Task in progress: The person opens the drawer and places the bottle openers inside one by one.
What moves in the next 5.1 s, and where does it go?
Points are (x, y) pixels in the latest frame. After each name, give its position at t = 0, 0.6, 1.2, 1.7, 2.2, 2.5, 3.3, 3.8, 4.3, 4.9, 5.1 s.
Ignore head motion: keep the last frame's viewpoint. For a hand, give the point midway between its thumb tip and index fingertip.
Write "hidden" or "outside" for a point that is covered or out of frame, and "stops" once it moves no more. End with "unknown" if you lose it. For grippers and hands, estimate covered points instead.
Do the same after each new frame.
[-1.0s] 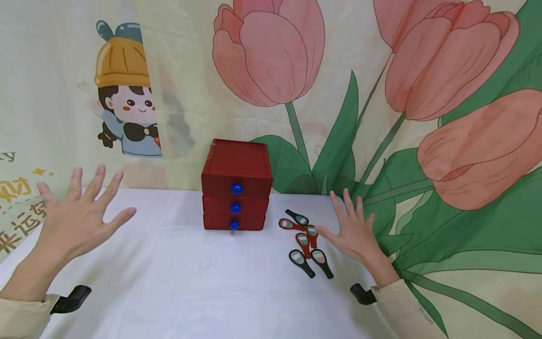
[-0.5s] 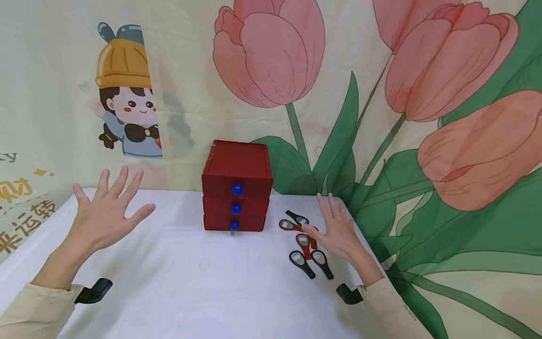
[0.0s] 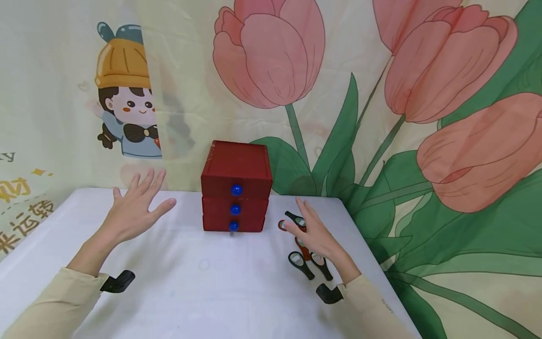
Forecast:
red drawer with blue knob: (237, 187) (237, 187) (237, 187) (237, 187) (237, 187) (237, 187) (236, 188) (236, 191) (235, 198) (234, 205) (234, 208)
left hand: (166, 186) (184, 175) (196, 163) (206, 159) stops
right hand: (290, 211) (264, 208) (249, 198) (240, 194) (233, 193) (230, 191) (230, 191) (230, 198) (229, 206) (228, 216) (227, 220)

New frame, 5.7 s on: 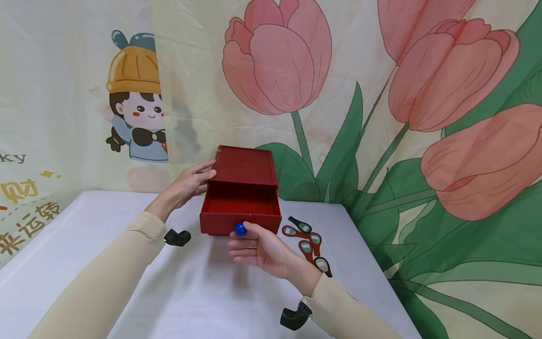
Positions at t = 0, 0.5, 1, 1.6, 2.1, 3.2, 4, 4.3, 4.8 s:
black bottle opener: hidden hidden (305, 271) (305, 271) (303, 268) (300, 269) (299, 267) (303, 256) (306, 216)
right hand: (234, 230) (233, 234) (269, 245) (301, 254) (300, 266) (296, 271) (295, 268) (300, 256) (303, 217)

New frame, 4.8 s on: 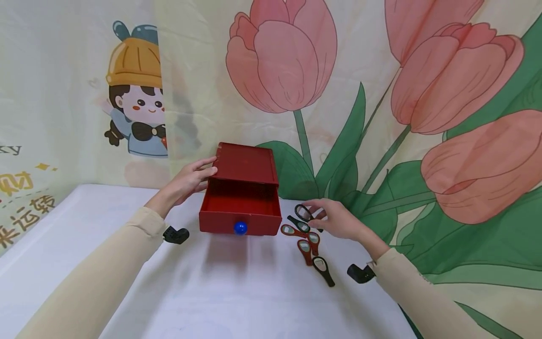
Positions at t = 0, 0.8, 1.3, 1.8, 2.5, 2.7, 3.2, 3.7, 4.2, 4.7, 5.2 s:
black bottle opener: (307, 216) (278, 189) (259, 192) (243, 194) (225, 206) stops
right hand: (304, 216) (274, 188) (254, 190) (239, 193) (220, 204) (217, 207) (216, 209) (232, 198) (274, 202) (302, 220) (317, 239)

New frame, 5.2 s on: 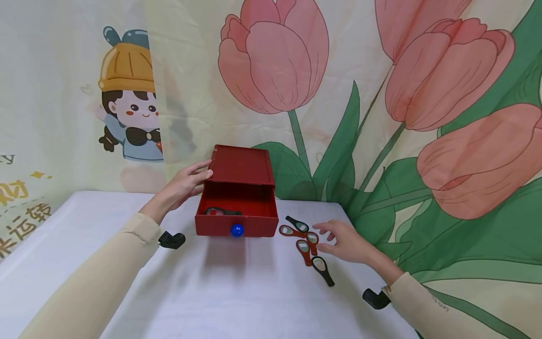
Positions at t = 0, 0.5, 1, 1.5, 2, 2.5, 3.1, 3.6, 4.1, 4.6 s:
black bottle opener: (323, 270) (323, 270) (322, 269) (322, 269) (323, 269) (322, 255) (311, 218) (292, 201) (277, 195) (264, 194)
right hand: (314, 239) (317, 257) (317, 266) (316, 268) (316, 269) (316, 253) (306, 217) (286, 201) (271, 195) (257, 195)

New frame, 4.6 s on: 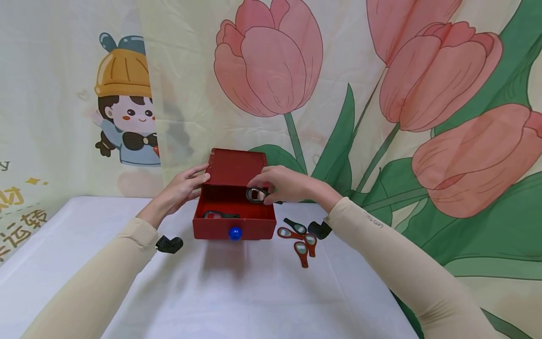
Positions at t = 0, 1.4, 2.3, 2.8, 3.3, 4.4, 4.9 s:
black bottle opener: (261, 196) (245, 213) stops
right hand: (254, 197) (238, 214) (238, 216) (254, 198) (275, 197) (266, 241) (241, 245)

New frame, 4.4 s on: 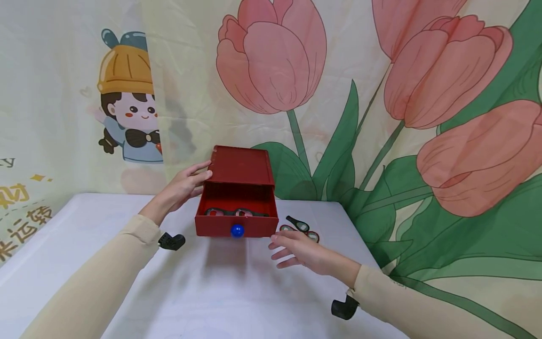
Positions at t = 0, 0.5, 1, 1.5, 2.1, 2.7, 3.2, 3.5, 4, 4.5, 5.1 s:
red drawer with blue knob: (237, 218) (237, 218) (237, 218) (237, 216) (238, 212) (237, 203) (239, 198) (238, 197) (238, 194) stops
right hand: (268, 239) (243, 243) (231, 236) (230, 231) (232, 222) (231, 209) (233, 203) (232, 201) stops

